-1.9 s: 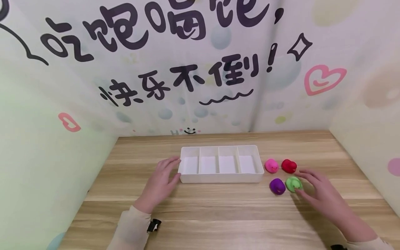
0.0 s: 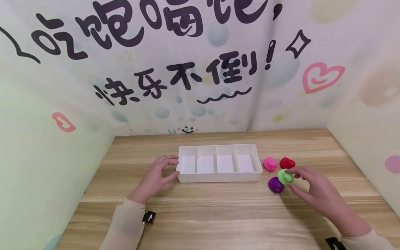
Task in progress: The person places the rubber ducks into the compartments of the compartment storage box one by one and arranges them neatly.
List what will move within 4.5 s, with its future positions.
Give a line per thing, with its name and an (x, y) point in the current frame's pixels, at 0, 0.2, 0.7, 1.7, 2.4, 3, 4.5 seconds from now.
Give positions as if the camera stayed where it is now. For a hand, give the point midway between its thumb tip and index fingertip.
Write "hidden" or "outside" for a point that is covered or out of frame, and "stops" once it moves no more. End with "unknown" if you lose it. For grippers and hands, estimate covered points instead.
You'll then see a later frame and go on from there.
green rubber duck: (286, 177) (282, 175) (270, 169) (241, 163) (222, 161) (210, 161) (189, 161)
right hand: (286, 181) (283, 180) (267, 172) (239, 165) (220, 163) (208, 162) (186, 162)

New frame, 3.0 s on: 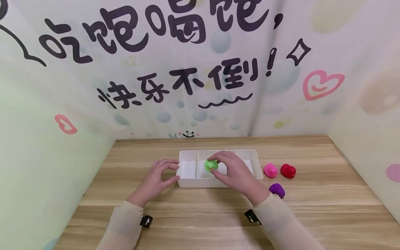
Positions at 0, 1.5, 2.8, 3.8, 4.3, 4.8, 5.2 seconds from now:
green rubber duck: (211, 165) (190, 165) (190, 168) stops
right hand: (209, 167) (187, 166) (187, 167) (187, 169) (186, 169) (197, 168) (210, 175)

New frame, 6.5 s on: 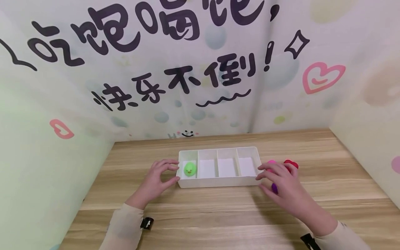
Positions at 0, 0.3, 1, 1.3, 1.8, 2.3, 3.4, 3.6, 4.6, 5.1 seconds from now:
purple rubber duck: (276, 188) (276, 188) (276, 188) (276, 188) (279, 188) (279, 188) (282, 186) (283, 182) (276, 170) (267, 165)
right hand: (258, 184) (267, 183) (278, 185) (279, 187) (280, 189) (279, 190) (280, 188) (281, 185) (276, 172) (266, 167)

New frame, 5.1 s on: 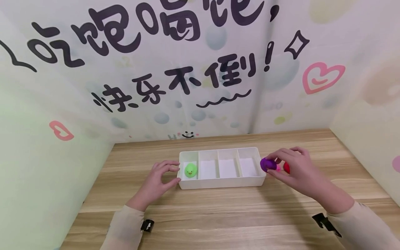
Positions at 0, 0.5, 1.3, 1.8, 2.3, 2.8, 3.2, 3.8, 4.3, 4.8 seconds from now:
purple rubber duck: (268, 165) (258, 163) (244, 165) (236, 163) (226, 162) (218, 161) (210, 160) (207, 162) (206, 164) (208, 166)
right hand: (267, 167) (257, 166) (244, 166) (235, 164) (225, 163) (217, 162) (209, 162) (205, 163) (204, 165) (205, 167)

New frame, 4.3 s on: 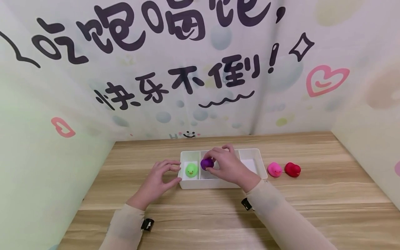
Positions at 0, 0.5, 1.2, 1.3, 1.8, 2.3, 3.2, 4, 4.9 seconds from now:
right hand: (205, 165) (206, 168) (207, 170) (207, 170) (207, 170) (211, 166) (249, 167) (281, 165) (294, 169)

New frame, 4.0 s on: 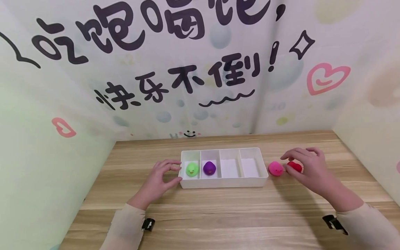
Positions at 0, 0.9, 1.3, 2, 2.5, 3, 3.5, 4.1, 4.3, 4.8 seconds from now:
red rubber duck: (294, 167) (294, 167) (294, 168) (294, 168) (292, 168) (293, 164) (292, 160) (284, 157) (282, 156) (276, 155)
right hand: (282, 164) (295, 168) (296, 170) (296, 170) (295, 169) (294, 166) (292, 162) (285, 159) (282, 159) (276, 158)

